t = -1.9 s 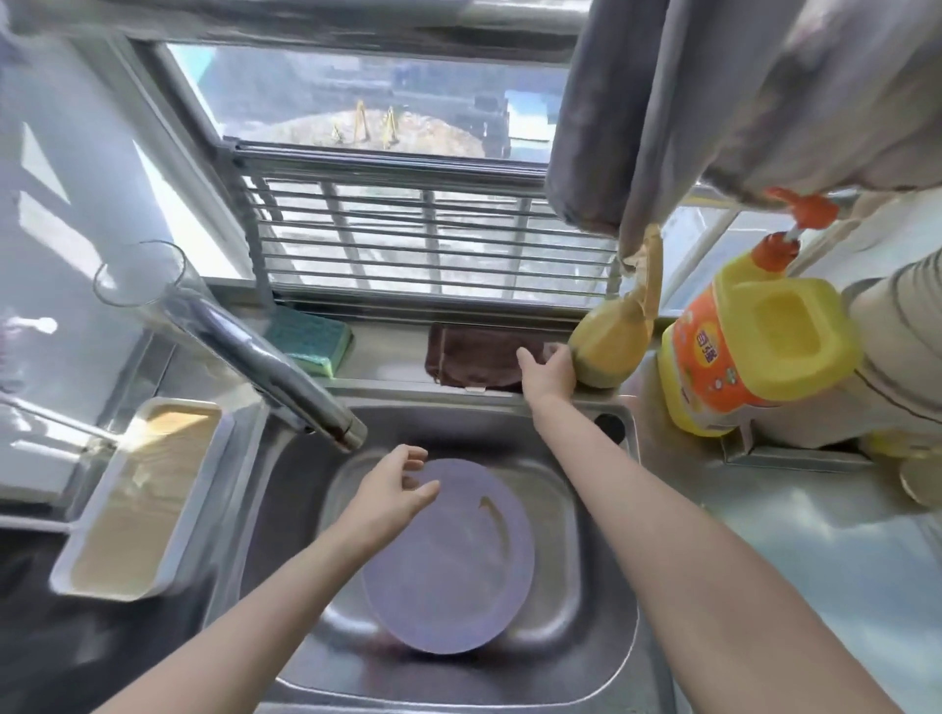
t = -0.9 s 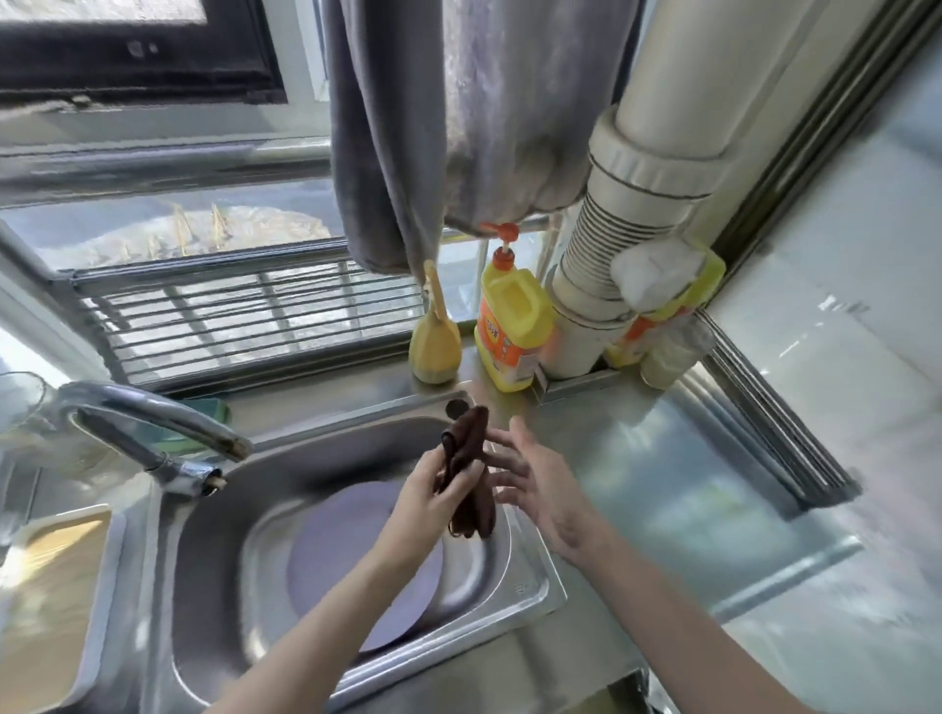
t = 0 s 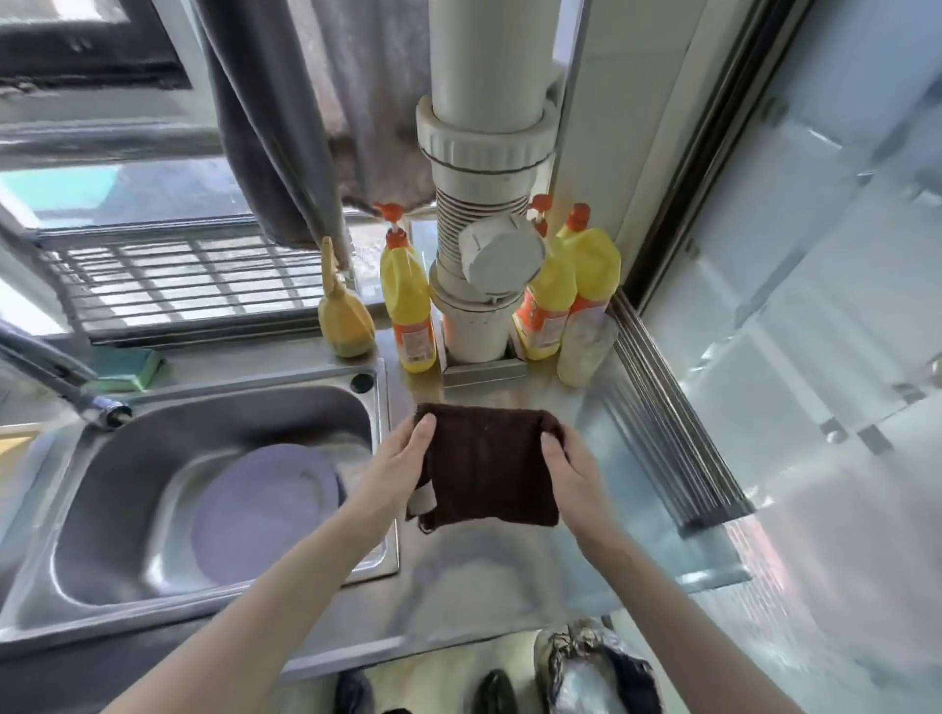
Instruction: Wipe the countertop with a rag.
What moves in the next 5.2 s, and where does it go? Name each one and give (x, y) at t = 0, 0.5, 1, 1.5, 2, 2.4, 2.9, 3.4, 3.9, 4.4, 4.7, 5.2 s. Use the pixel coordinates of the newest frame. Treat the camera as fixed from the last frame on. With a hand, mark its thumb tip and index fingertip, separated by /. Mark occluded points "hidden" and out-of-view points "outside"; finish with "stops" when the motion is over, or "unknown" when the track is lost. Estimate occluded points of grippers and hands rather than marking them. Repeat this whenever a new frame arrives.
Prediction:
dark brown rag: (487, 465) (568, 562) (595, 527) (586, 482) (589, 449) (569, 490) (518, 493) (476, 466) (458, 425) (444, 433) (452, 482) (598, 530)
left hand: (431, 415)/(453, 421) (522, 527)/(521, 534) (540, 533)/(517, 496) (531, 516)/(508, 440) (538, 509)/(508, 438) (427, 492)/(384, 465) (401, 495)/(382, 476) (397, 493)/(378, 462) (392, 496)/(378, 463) (365, 500)/(365, 475) (376, 522)/(372, 487) (444, 561)/(428, 530)
right hand: (542, 430)/(523, 427) (607, 533)/(611, 512) (543, 538)/(561, 504) (551, 506)/(551, 470) (547, 468)/(553, 432) (518, 464)/(536, 435) (477, 528)/(477, 484) (437, 494)/(435, 461) (417, 428)/(419, 397) (403, 449)/(399, 418) (410, 516)/(405, 480) (559, 521)/(570, 490)

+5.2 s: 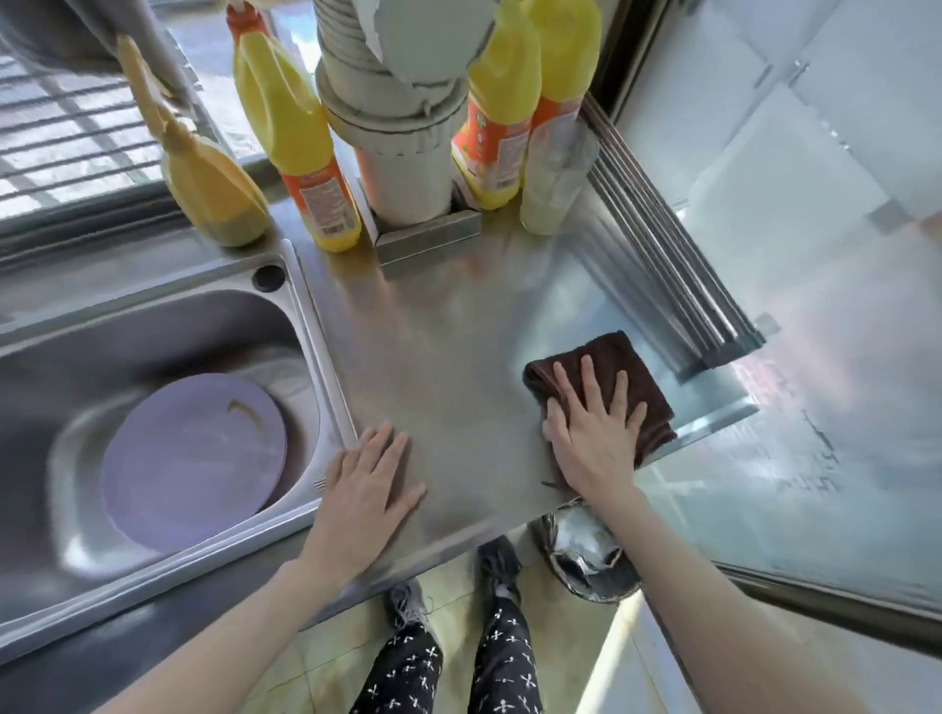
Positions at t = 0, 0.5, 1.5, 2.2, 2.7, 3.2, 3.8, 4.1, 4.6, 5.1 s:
dark brown rag: (599, 397) (659, 421) (556, 403) (386, 493) (228, 589) (352, 534) (246, 571) (348, 486) (318, 315) (350, 430)
left hand: (429, 473)/(401, 440) (441, 492)/(403, 434) (369, 561)/(317, 514) (218, 662)/(129, 643) outside/(35, 683) outside outside (123, 644)/(109, 598) (134, 604)/(50, 621) outside
right hand: (554, 397)/(560, 359) (620, 451)/(621, 404) (507, 414)/(499, 372) (363, 539)/(329, 492) (175, 691)/(153, 635) (316, 577)/(307, 512) (199, 638)/(187, 574) (305, 525)/(303, 460) (281, 334)/(267, 305) (316, 462)/(303, 425)

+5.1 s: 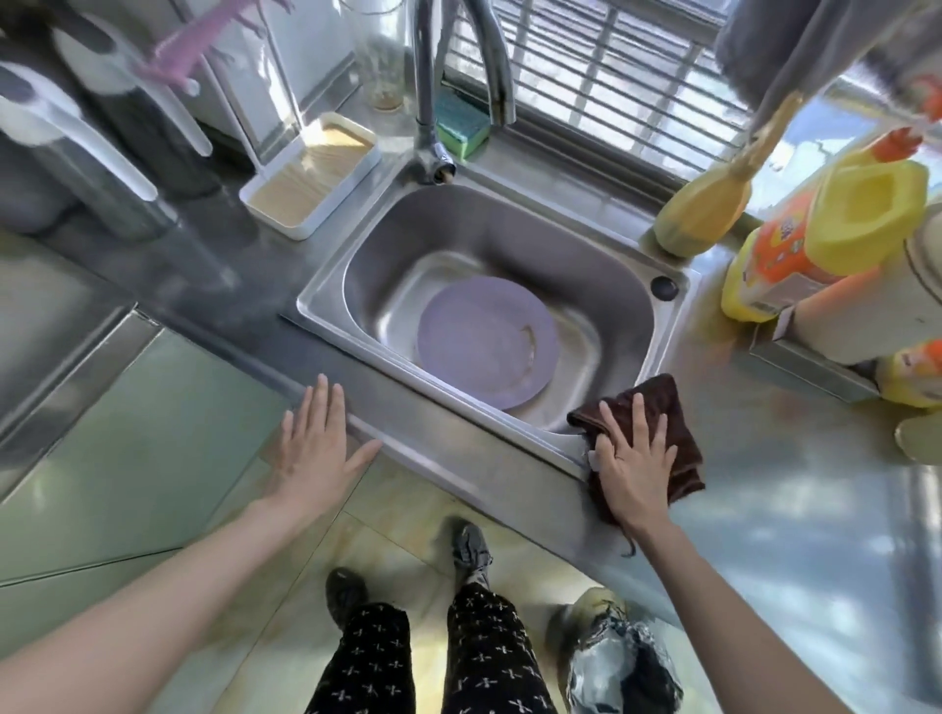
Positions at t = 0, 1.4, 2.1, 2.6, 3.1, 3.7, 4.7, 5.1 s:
dark brown rag: (637, 442) (280, 302) (236, 299) (209, 279) (192, 300) (194, 287) (86, 308) (12, 332)
left hand: (380, 434)/(331, 377) (198, 363)/(184, 301) (160, 324)/(152, 284) (250, 292)/(245, 274) (235, 310)/(236, 293) (229, 289)/(222, 273) (93, 304)/(62, 278) (35, 319)/(3, 305)
right hand: (597, 437)/(602, 403) (227, 331)/(225, 294) (179, 301)/(189, 272) (307, 294)/(311, 266) (294, 309)/(312, 282) (284, 298)/(312, 282) (172, 300)/(199, 292) (111, 310)/(111, 287)

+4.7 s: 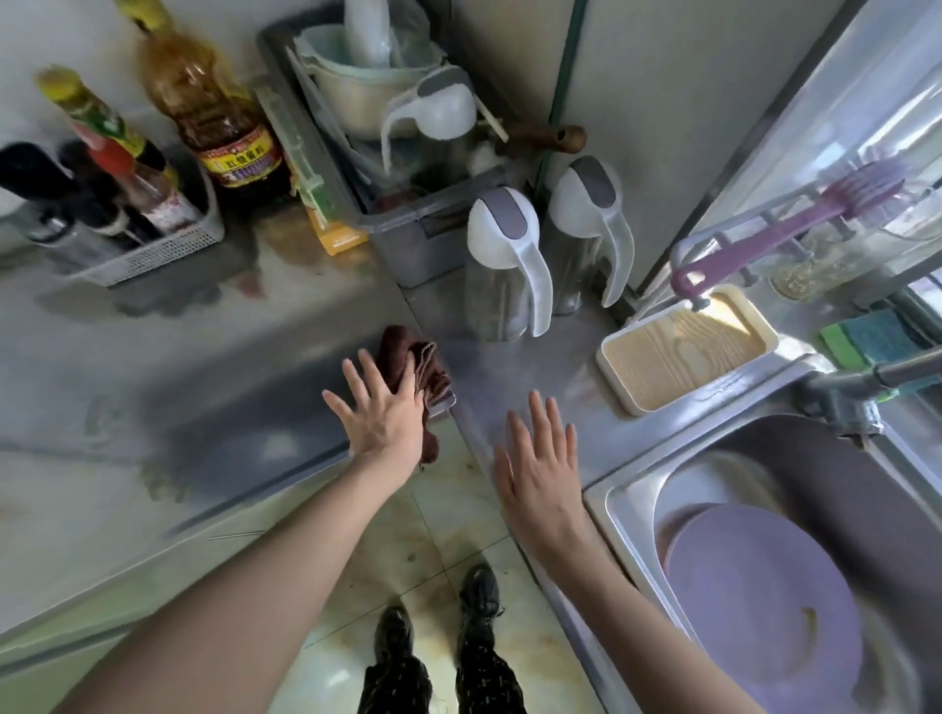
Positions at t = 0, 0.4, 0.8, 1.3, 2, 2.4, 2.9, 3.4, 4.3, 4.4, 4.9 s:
dark brown rag: (412, 386) (357, 395) (348, 401) (307, 373) (339, 332) (330, 409) (274, 296) (237, 346) (251, 344) (230, 391) (245, 414)
left hand: (420, 387)/(408, 347) (381, 396)/(360, 362) (309, 401)/(305, 395) (263, 336)/(340, 357) (268, 396)/(231, 349) (265, 397)/(229, 345) (133, 438)/(80, 413) (135, 452)/(52, 419) (82, 494)/(10, 453) (75, 514)/(5, 469) (5, 553)/outside
right hand: (500, 443)/(512, 424) (438, 413)/(443, 381) (359, 390)/(392, 393) (325, 343)/(330, 336) (295, 340)/(310, 294) (284, 425)/(313, 385) (221, 322)/(235, 278) (196, 394)/(197, 357) (206, 376)/(218, 326) (180, 427)/(201, 374) (194, 442)/(232, 385)

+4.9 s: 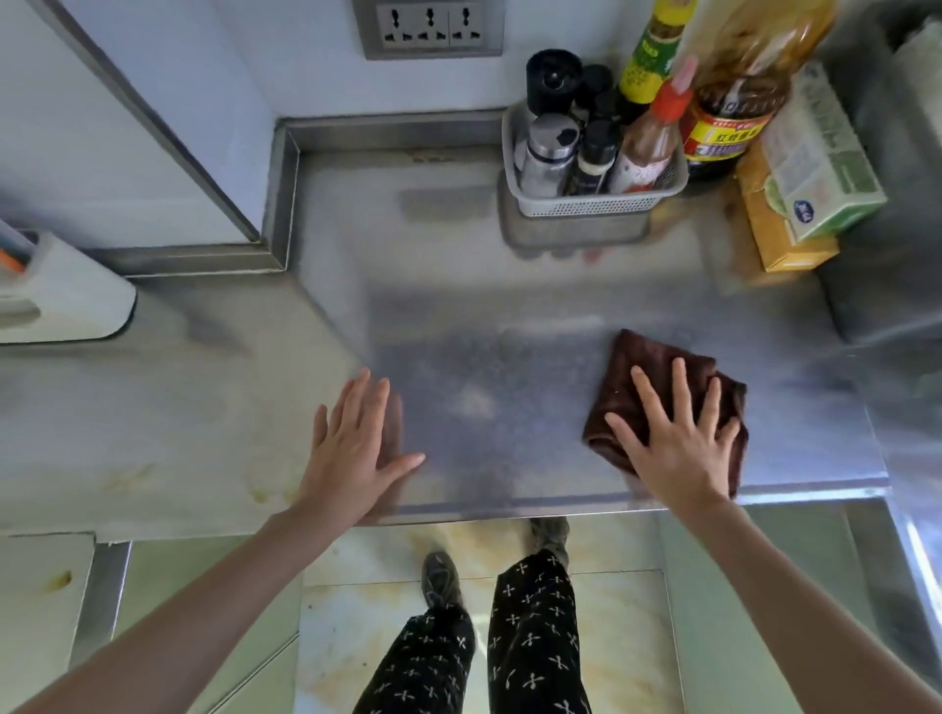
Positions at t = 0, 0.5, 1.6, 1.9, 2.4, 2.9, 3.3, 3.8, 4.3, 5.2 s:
dark brown rag: (667, 412) (512, 423) (464, 250) (448, 284) (408, 260) (374, 193) (399, 315) (373, 277) (458, 333) (398, 463)
left hand: (427, 453)/(382, 379) (415, 431)/(378, 355) (385, 317)/(347, 268) (381, 307)/(347, 286) (341, 330)/(292, 298) (321, 347)/(262, 301) (324, 351)/(266, 310) (249, 400)/(210, 366) (215, 444)/(192, 393) (118, 545)/(56, 478)
right hand: (606, 418)/(637, 370) (457, 453)/(467, 395) (413, 258)/(415, 223) (413, 314)/(398, 287) (376, 300)/(359, 275) (324, 205)/(318, 178) (370, 359)/(347, 335) (323, 296)/(322, 274) (419, 337)/(422, 301) (345, 444)/(372, 401)

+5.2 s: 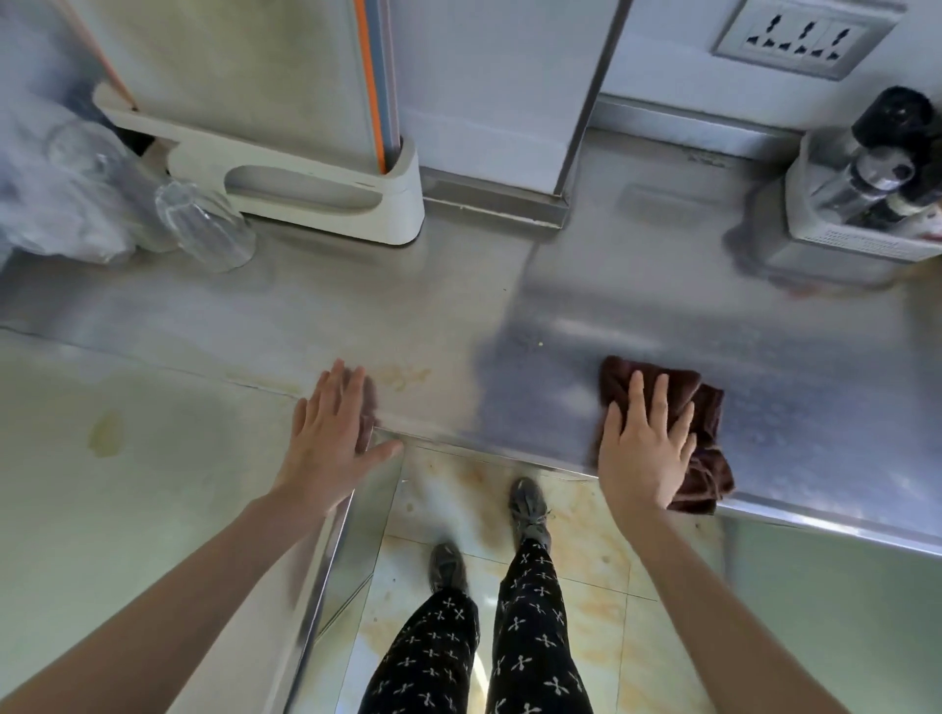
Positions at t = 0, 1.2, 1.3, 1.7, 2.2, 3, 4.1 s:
dark brown rag: (665, 433) (508, 319) (487, 324) (517, 265) (417, 326) (385, 375) (225, 528)
left hand: (401, 436)/(356, 359) (434, 359)/(380, 284) (435, 362)/(381, 287) (413, 370)/(352, 301) (328, 423)/(273, 359) (207, 574)/(158, 500) (101, 648)/(64, 579)
right hand: (613, 402)/(639, 369) (458, 331)/(457, 303) (445, 348)/(436, 322) (473, 264)/(470, 234) (386, 355)/(370, 331) (331, 377)/(346, 344) (195, 598)/(162, 560)

